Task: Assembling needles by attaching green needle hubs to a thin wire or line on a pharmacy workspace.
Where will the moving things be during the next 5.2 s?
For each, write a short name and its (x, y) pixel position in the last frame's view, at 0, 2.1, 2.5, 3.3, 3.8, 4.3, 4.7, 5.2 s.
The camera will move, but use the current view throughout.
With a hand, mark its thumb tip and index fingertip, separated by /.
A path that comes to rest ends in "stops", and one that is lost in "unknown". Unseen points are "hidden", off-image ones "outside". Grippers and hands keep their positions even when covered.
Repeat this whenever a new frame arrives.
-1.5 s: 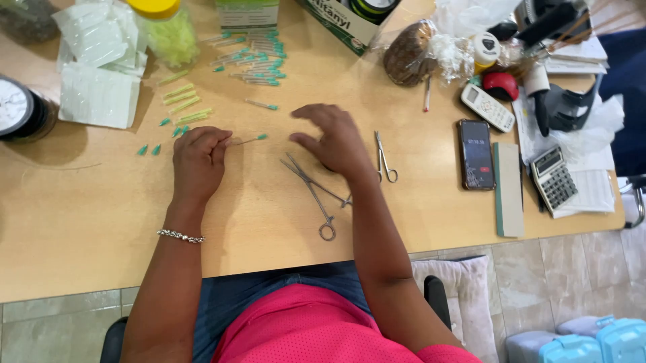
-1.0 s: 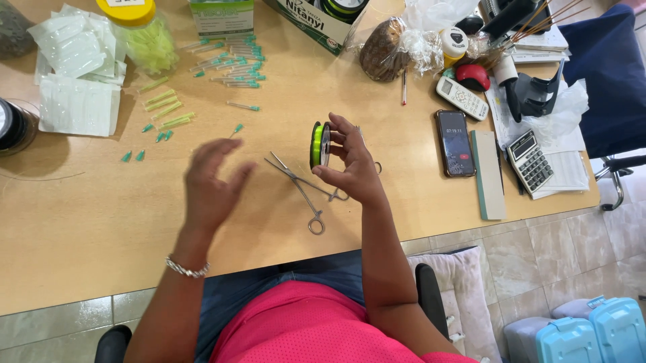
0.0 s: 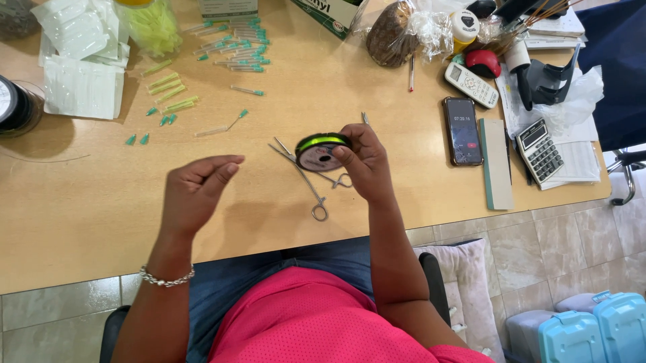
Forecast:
black spool of fishing line: (323, 152) (391, 150) (406, 151) (352, 93) (333, 97) stops
small steel scissors: (365, 120) (365, 120) (365, 120) (373, 128) (376, 130) (380, 134) (318, 136) (381, 132)
left hand: (233, 160)/(239, 154) (151, 145)/(128, 103) (330, 157)/(328, 134) (302, 125)/(300, 124) (300, 124)/(298, 124) (300, 124)/(298, 123) (300, 125)/(298, 123) (293, 116)/(293, 114)
right hand: (339, 148)/(343, 137) (347, 151)/(348, 148) (330, 161)/(329, 155) (333, 107)/(339, 100) (376, 158)/(386, 147) (373, 154)/(379, 150) (315, 137)/(314, 158) (376, 153)/(383, 144)

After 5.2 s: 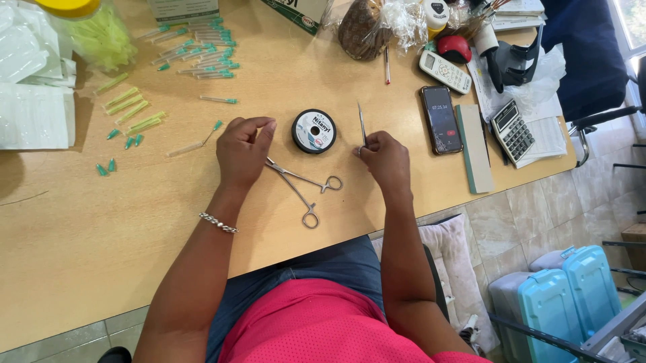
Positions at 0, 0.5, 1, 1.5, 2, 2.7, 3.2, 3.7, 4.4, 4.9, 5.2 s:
needle with green hub: (216, 128) (216, 128) (216, 128) (216, 128) (213, 110) (200, 105) stops
left hand: (271, 124)/(270, 122) (205, 103)/(209, 99) (239, 117)/(239, 111) (198, 117)/(187, 108) (210, 110)/(210, 113) (199, 105)/(196, 94) (199, 108)/(195, 98) stops
right hand: (359, 152)/(366, 142) (317, 156)/(311, 150) (257, 141)/(259, 114) (325, 74)/(323, 70) (307, 79)/(308, 77) (250, 120)/(247, 119) (248, 126)/(245, 125) stops

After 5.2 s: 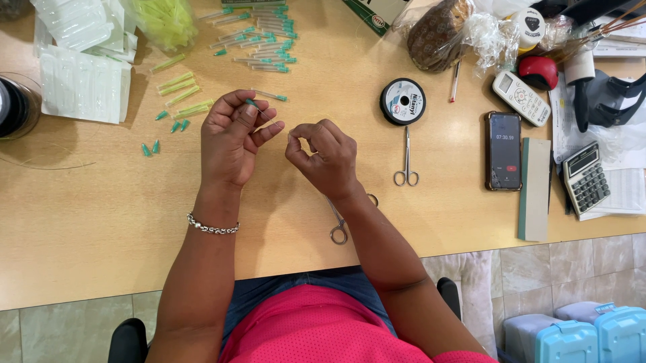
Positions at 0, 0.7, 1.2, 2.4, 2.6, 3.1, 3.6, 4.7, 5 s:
needle with green hub: (254, 105) (252, 104) (249, 103) (302, 138) stops
left hand: (253, 107)/(249, 96) (251, 106)/(248, 95) (248, 105)/(245, 93) (300, 142)/(292, 110) (298, 140)/(298, 130) (301, 144)/(302, 136) stops
right hand: (295, 133)/(293, 135) (282, 135)/(291, 114) (288, 132)/(290, 127) (323, 110)/(322, 110) (381, 85)/(376, 89) (314, 117)/(318, 118) (349, 97)/(353, 93) (297, 133)/(300, 125) (312, 119)/(317, 118)

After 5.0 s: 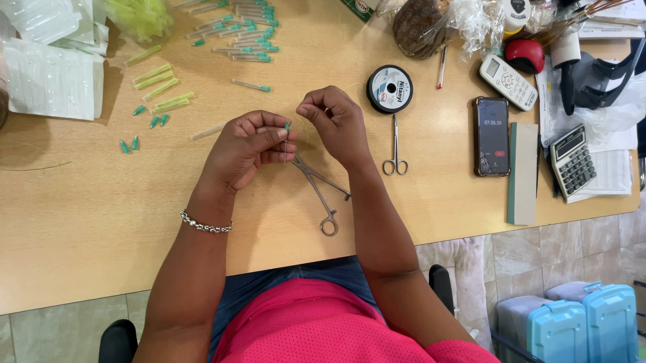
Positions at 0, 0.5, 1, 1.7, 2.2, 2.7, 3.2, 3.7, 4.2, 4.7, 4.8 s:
needle with green hub: (287, 131) (287, 133) (283, 130) (287, 134) (289, 134) (291, 136) (292, 137) (293, 137) (283, 128) (241, 98) (242, 95)
length of thin yellow fishing line: (285, 173) (286, 173) (286, 177) (286, 176) (289, 177) (295, 112) (300, 108) (302, 108) (295, 102) (269, 63) (270, 57)
left hand: (285, 133)/(287, 124) (285, 135)/(286, 126) (282, 131)/(284, 122) (287, 134)/(289, 126) (288, 135)/(289, 127) (290, 137)/(291, 128) (292, 138)/(293, 129) (292, 139)/(294, 130) (281, 130)/(283, 120) (240, 99)/(233, 91) (237, 95)/(233, 87)
right hand: (298, 106)/(303, 105) (365, 74)/(363, 81) (288, 114)/(291, 104) (291, 114)/(292, 106) (292, 113)/(293, 110) (312, 94)/(313, 92) (318, 88)/(320, 87) (319, 88)/(321, 88) (308, 110)/(321, 78) outside outside

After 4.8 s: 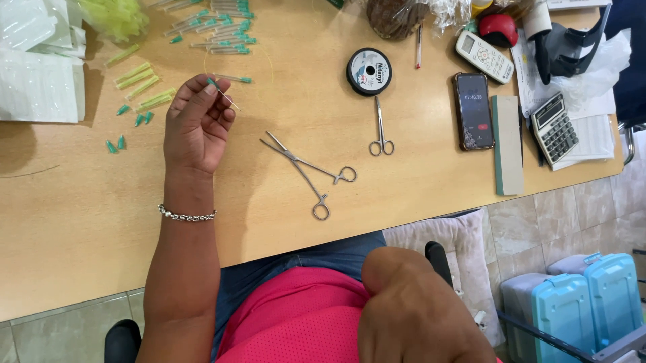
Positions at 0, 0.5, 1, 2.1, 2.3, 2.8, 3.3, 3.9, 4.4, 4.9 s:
steel forceps: (306, 169) (306, 169) (306, 169) (329, 164) (293, 175) (274, 154) (277, 151) stops
needle with green hub: (218, 89) (221, 92) (222, 93) (230, 93) (237, 95) (247, 101) (255, 99) (258, 103) stops
length of thin yellow fishing line: (242, 48) (229, 46) (222, 46) (213, 48) (217, 49) (218, 50) (226, 51) stops
left hand: (213, 89)/(208, 82) (216, 91)/(210, 86) (219, 96)/(209, 90) (223, 99)/(213, 95) (231, 102)/(220, 99) (242, 106)/(231, 102) (248, 106)/(247, 100) (250, 107)/(250, 106) stops
right hand: outside/(464, 339) (453, 353)/(452, 343) outside (318, 210)/(331, 184) (293, 235)/(292, 213) (265, 211)/(279, 203) (264, 203)/(286, 199) (267, 204)/(289, 200) stops

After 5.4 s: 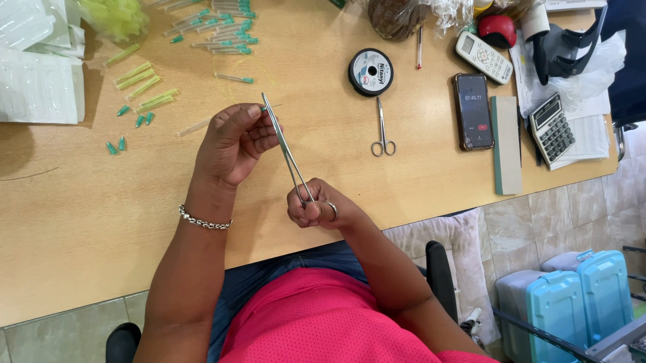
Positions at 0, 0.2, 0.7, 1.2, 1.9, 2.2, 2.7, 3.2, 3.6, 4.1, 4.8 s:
steel forceps: (289, 157) (282, 154) (288, 158) (297, 164) (290, 178) stops
needle with green hub: (264, 109) (259, 106) (265, 106) (255, 94) (266, 103) (280, 117) (275, 112) hidden hidden hidden hidden
length of thin yellow fishing line: (242, 63) (236, 60) (242, 64) (239, 70) (242, 70) (255, 73) (259, 83) hidden hidden hidden hidden
left hand: (258, 110)/(264, 113) (255, 106)/(256, 111) (260, 108)/(265, 110) (247, 97)/(256, 97) (257, 104)/(267, 105) (271, 117)/(281, 118) (267, 112)/(275, 115) outside outside (148, 137)/(115, 119) (269, 123)/(263, 130)
right hand: (309, 209)/(303, 218) (277, 207)/(289, 209) (279, 210)/(291, 209) (289, 226)/(304, 193) (314, 169)/(313, 161) (289, 124)/(292, 114) (317, 89)/(315, 94) (421, 66)/(427, 69) (444, 73)/(448, 76) (289, 98)/(291, 97) (281, 120)/(288, 118)

